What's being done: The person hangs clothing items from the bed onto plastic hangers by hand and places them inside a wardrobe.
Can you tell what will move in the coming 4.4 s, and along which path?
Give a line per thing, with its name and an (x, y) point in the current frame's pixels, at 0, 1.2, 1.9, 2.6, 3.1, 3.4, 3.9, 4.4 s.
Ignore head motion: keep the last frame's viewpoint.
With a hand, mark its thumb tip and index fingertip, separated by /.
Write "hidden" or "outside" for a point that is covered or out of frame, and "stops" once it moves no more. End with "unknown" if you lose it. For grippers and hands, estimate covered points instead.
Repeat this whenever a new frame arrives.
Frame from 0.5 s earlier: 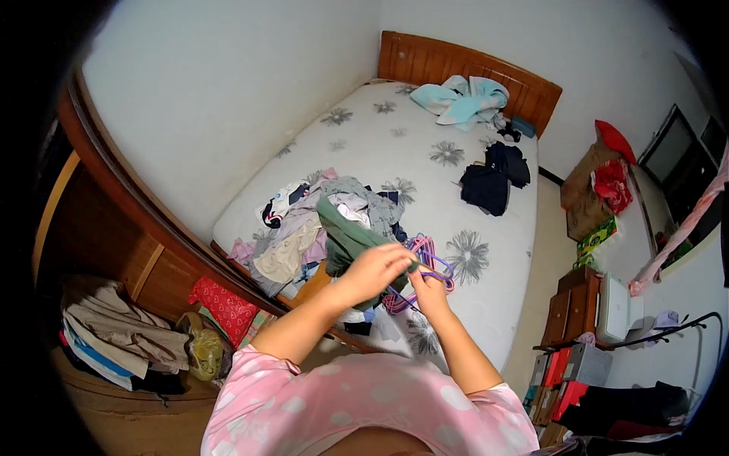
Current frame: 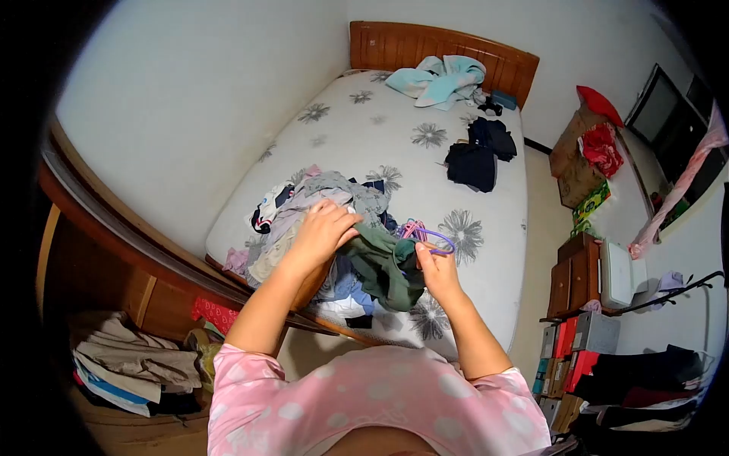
dark green garment: (385, 264) (386, 268) (392, 270) (401, 278) (364, 264) (369, 259) (378, 285) (387, 267)
purple plastic hanger: (428, 239) (402, 246) (385, 233) (387, 242) (354, 221) (356, 222) (374, 243) (374, 234)
left hand: (356, 232)/(358, 218) (364, 235)/(363, 230) (341, 227)/(328, 243) (342, 229)/(309, 236) (314, 211)/(288, 224) (313, 214)/(290, 230) (330, 222)/(303, 235) (346, 233)/(326, 223)
right hand: (419, 247)/(420, 258) (402, 254)/(400, 249) (461, 272)/(446, 256) (482, 280)/(466, 267) (482, 245)/(472, 239) (462, 241)/(456, 238) (423, 282)/(413, 279) (435, 264)/(424, 254)

